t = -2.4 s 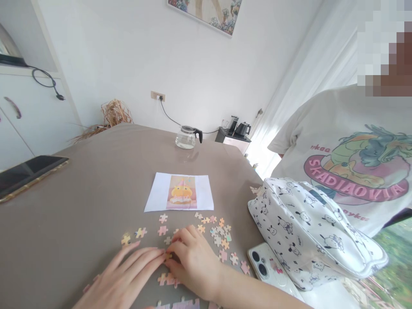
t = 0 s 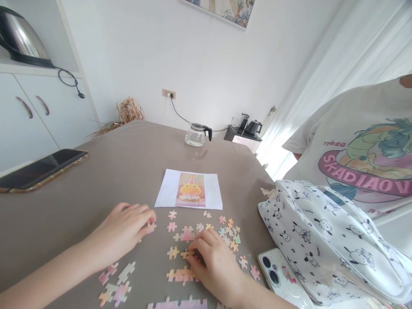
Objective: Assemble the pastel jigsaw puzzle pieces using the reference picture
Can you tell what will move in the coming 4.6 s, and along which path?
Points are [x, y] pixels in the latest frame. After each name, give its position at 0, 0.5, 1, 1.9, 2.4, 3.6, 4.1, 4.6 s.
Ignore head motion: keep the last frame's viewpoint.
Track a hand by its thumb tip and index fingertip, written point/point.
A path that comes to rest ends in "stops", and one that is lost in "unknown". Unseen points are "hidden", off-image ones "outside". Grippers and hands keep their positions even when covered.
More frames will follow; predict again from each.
yellow and pink puzzle piece: [152, 227] [167, 229] [174, 240] [177, 247] [177, 247] [177, 247] [174, 240] [173, 241]
left hand: [151, 224]/[149, 228] [171, 226]/[171, 227] [178, 233]/[176, 237] [181, 239]/[176, 243] [181, 238]/[176, 242] [181, 236]/[176, 242] [177, 238]/[171, 244] [175, 240]/[170, 245]
right hand: [193, 255]/[190, 257] [192, 253]/[190, 255] [187, 254]/[183, 252] [184, 256]/[180, 253] [184, 258]/[179, 254] [186, 258]/[179, 255] [190, 252]/[186, 255] [191, 253]/[188, 257]

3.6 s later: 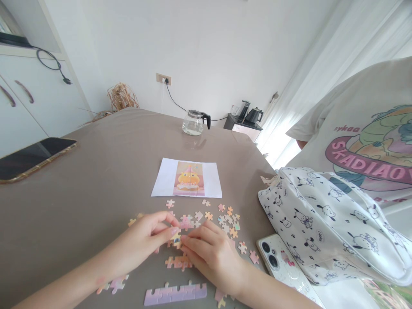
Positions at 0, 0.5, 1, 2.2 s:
yellow and pink puzzle piece: [176, 235] [172, 229] [172, 229] [162, 241]
left hand: [180, 225]/[175, 231] [176, 227]/[170, 233] [174, 229]/[170, 234] [169, 239]/[170, 244]
right hand: [185, 246]/[178, 244] [190, 240]/[186, 243] [190, 241]/[187, 245] [187, 240]/[185, 247]

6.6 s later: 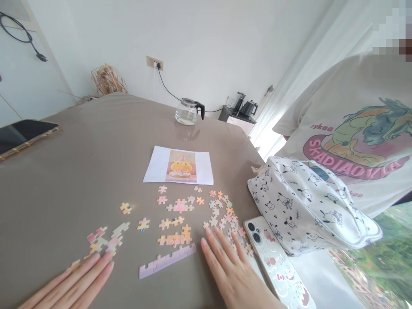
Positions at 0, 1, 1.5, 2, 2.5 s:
right hand: [199, 296]/[200, 243] [188, 252]/[183, 240] [189, 242]/[186, 246] [190, 237]/[186, 240] [181, 237]/[180, 225]

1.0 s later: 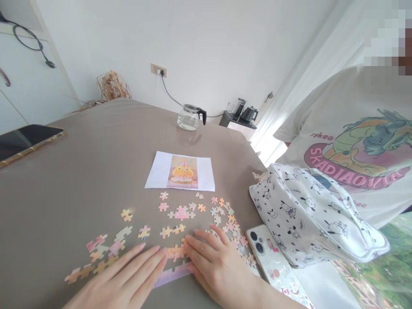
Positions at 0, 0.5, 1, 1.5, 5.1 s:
yellow puzzle piece: [166, 232] [166, 232] [166, 232] [168, 232] [174, 225]
pale yellow puzzle piece: [127, 215] [127, 215] [127, 215] [127, 215] [159, 221]
left hand: outside/[168, 264] [147, 276]/[168, 261] [161, 297]/[173, 253] [160, 281]/[167, 237] [156, 222]/[161, 216]
right hand: [190, 263]/[184, 249] [191, 252]/[187, 256] [192, 246]/[187, 249] [183, 246]/[181, 234] unknown

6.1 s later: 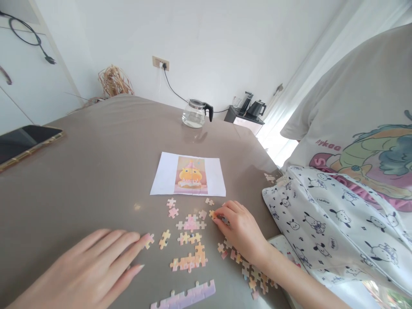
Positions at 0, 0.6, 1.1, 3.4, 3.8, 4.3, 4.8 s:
orange-yellow puzzle piece: [212, 215] [215, 216] [161, 262] [148, 264] stops
left hand: [135, 261]/[153, 239] [119, 240]/[139, 220] [112, 224]/[130, 213] unknown
right hand: [220, 217]/[217, 218] [222, 217]/[219, 220] [176, 273]/[169, 269] unknown

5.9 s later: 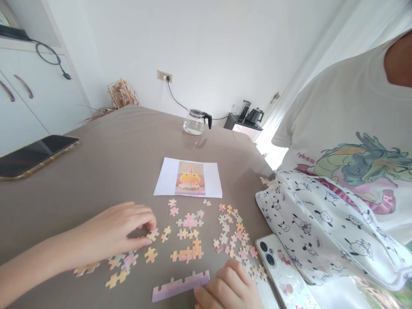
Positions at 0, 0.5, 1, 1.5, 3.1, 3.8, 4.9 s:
pale green puzzle piece: [116, 261] [116, 261] [116, 261] [116, 261] hidden [177, 222] [188, 209]
left hand: [147, 235]/[146, 235] [149, 234]/[150, 234] [134, 246]/[133, 247] [132, 240]/[131, 242] unknown
right hand: [196, 288]/[198, 292] [193, 292]/[199, 291] [200, 291]/[197, 291] [202, 289]/[199, 290] [205, 290]/[199, 291] [207, 289]/[201, 292] [194, 206]/[191, 209]

